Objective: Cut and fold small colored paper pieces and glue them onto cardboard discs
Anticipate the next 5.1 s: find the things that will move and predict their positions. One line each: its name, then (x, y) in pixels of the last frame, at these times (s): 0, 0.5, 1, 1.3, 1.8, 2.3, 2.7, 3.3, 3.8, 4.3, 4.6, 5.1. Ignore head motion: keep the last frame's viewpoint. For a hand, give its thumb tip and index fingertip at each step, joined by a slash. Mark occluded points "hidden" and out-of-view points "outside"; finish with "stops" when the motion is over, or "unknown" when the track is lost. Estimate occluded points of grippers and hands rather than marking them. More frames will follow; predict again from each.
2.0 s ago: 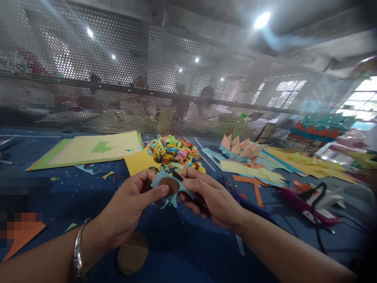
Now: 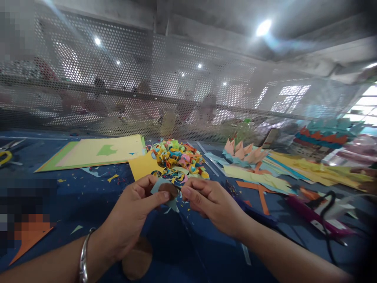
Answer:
small brown cardboard disc: (168, 192) (168, 194) (167, 194) (167, 194) (172, 200) (165, 189) (161, 184) (164, 187) (166, 188) (171, 193) stops
light blue paper piece: (163, 185) (163, 187) (162, 188) (162, 187) (168, 192) (162, 181) (158, 176) (161, 178) (163, 179) (168, 183) stops
left hand: (175, 192)/(168, 190) (176, 195)/(171, 194) (175, 197)/(171, 193) (175, 197)/(169, 191) (181, 200)/(169, 188) (171, 188)/(154, 171) (165, 184)/(150, 169) (169, 188)/(155, 171) (171, 188)/(156, 174) (173, 193)/(160, 178) (172, 193)/(160, 177) (176, 194)/(161, 178)
right hand: (183, 187)/(191, 203) (181, 190)/(191, 206) (181, 191)/(189, 204) (181, 189)/(187, 197) (178, 196)/(183, 200) (184, 182)/(185, 204) (182, 184)/(187, 209) stops

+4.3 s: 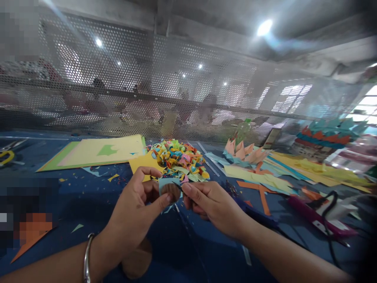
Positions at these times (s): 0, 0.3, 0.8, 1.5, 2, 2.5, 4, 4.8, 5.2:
small brown cardboard disc: (170, 193) (169, 192) (172, 194) (169, 195) (169, 197) (169, 197) (170, 195) (171, 197) (171, 200)
left hand: (173, 193)/(160, 177) (171, 193)/(160, 176) (176, 194)/(161, 178) (174, 197)/(163, 178) (175, 198)/(164, 169) (175, 199)/(166, 174) (176, 196)/(166, 176) (177, 198)/(167, 178) (179, 200)/(166, 183)
right hand: (182, 183)/(190, 210) (182, 184)/(190, 211) (182, 182)/(189, 210) (181, 188)/(190, 213) (182, 191)/(194, 213) stops

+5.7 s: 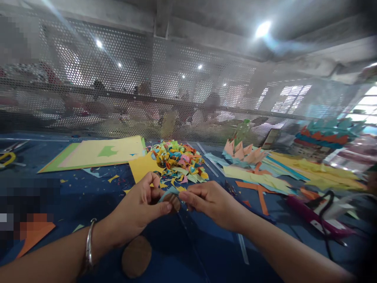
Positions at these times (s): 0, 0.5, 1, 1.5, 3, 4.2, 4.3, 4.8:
small brown cardboard disc: (171, 203) (171, 206) (170, 207) (172, 198) (169, 197) (166, 196) (166, 195) (164, 197)
light blue paper piece: (171, 192) (169, 198) (167, 202) (165, 191) (161, 190) stops
small dark metal snips: (183, 195) (182, 197) (189, 197) (192, 193) (182, 194) stops
left hand: (180, 204)/(156, 191) (180, 209)/(160, 193) (182, 211)/(164, 191) (177, 195)/(174, 196) (176, 195)/(169, 202) (173, 194)/(169, 199) stops
right hand: (179, 194)/(193, 212) (179, 196)/(194, 215) (176, 207)/(182, 209) (177, 198)/(183, 202) (178, 194)/(180, 212) (179, 194)/(195, 210) stops

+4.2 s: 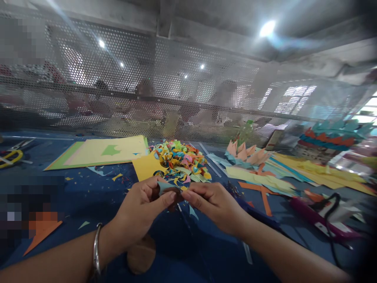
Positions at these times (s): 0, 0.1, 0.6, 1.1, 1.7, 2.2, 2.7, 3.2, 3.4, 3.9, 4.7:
light blue paper piece: (166, 186) (165, 185) (165, 186) (166, 185) (169, 185) (171, 186) (172, 186) (173, 187) (173, 187) (175, 187) (176, 190)
left hand: (178, 192)/(173, 197) (177, 193)/(173, 196) (178, 194)/(175, 196) (176, 198)/(174, 198) (179, 197)/(176, 204) (180, 196)/(179, 208) (181, 197)/(175, 210) (179, 199)/(170, 211) (180, 200)/(170, 212) (178, 200)/(166, 211) (179, 199)/(163, 209)
right hand: (184, 193)/(199, 209) (184, 193)/(200, 209) (183, 194)/(199, 210) (182, 196)/(196, 212) (182, 195)/(195, 211) (183, 195)/(192, 212) (183, 195)/(195, 211) (183, 196)/(200, 212) stops

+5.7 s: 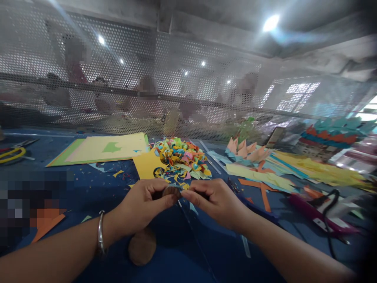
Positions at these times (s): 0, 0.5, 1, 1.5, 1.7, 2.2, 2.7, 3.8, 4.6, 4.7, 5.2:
small brown cardboard disc: (171, 193) (171, 195) (172, 196) (173, 197) (172, 198) (172, 200) (172, 201) (172, 221) (160, 206) (158, 213) (157, 214)
light blue paper piece: (178, 189) (178, 192) (178, 193) (179, 193) (178, 194) (179, 194) hidden hidden (172, 225) stops
small dark metal snips: (190, 192) (191, 192) (193, 194) (194, 195) stops
left hand: (179, 198)/(161, 208) (180, 199)/(168, 210) (179, 201)/(167, 211) (181, 204)/(158, 208) (181, 205)/(157, 208) (180, 209)/(165, 215) (180, 212)/(171, 220) (171, 234)/(172, 218) (159, 216)/(165, 206) (157, 222)/(164, 212) (166, 220)/(167, 219)
right hand: (184, 192)/(202, 205) (184, 194)/(203, 207) (183, 196)/(200, 208) (183, 196)/(201, 208) (183, 197)/(201, 209) (183, 199)/(197, 211) (182, 198)/(198, 211) (184, 198)/(200, 204) (185, 200)/(200, 204) stops

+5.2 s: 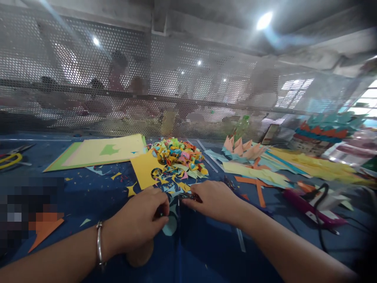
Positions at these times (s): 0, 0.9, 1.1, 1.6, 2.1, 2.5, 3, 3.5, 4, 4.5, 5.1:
light blue paper piece: (170, 226) (168, 193) (168, 191) (170, 193) (168, 190) (168, 192) (164, 190) (167, 194) (167, 208) stops
small dark metal snips: (192, 197) (195, 197) (196, 196) (195, 198) (197, 201) (195, 204) (203, 211) (203, 211) (203, 211) hidden hidden
left hand: (164, 220)/(165, 219) (168, 192)/(165, 197) (166, 189)/(162, 196) (168, 193)/(166, 198) (169, 188)/(165, 192) (174, 192)/(166, 195) (170, 188)/(165, 192) (171, 188)/(168, 199) (168, 196)/(168, 194) (172, 250)/(170, 256) (166, 212)/(165, 206)
right hand: (185, 199)/(198, 202) (188, 198)/(201, 201) (189, 198)/(201, 200) (193, 201)/(203, 202) (193, 203)/(201, 202) (190, 193)/(193, 194) (192, 196)/(198, 200) (199, 204)/(202, 207) (195, 199)/(198, 203) (190, 198)/(195, 203) (190, 200)/(195, 205)

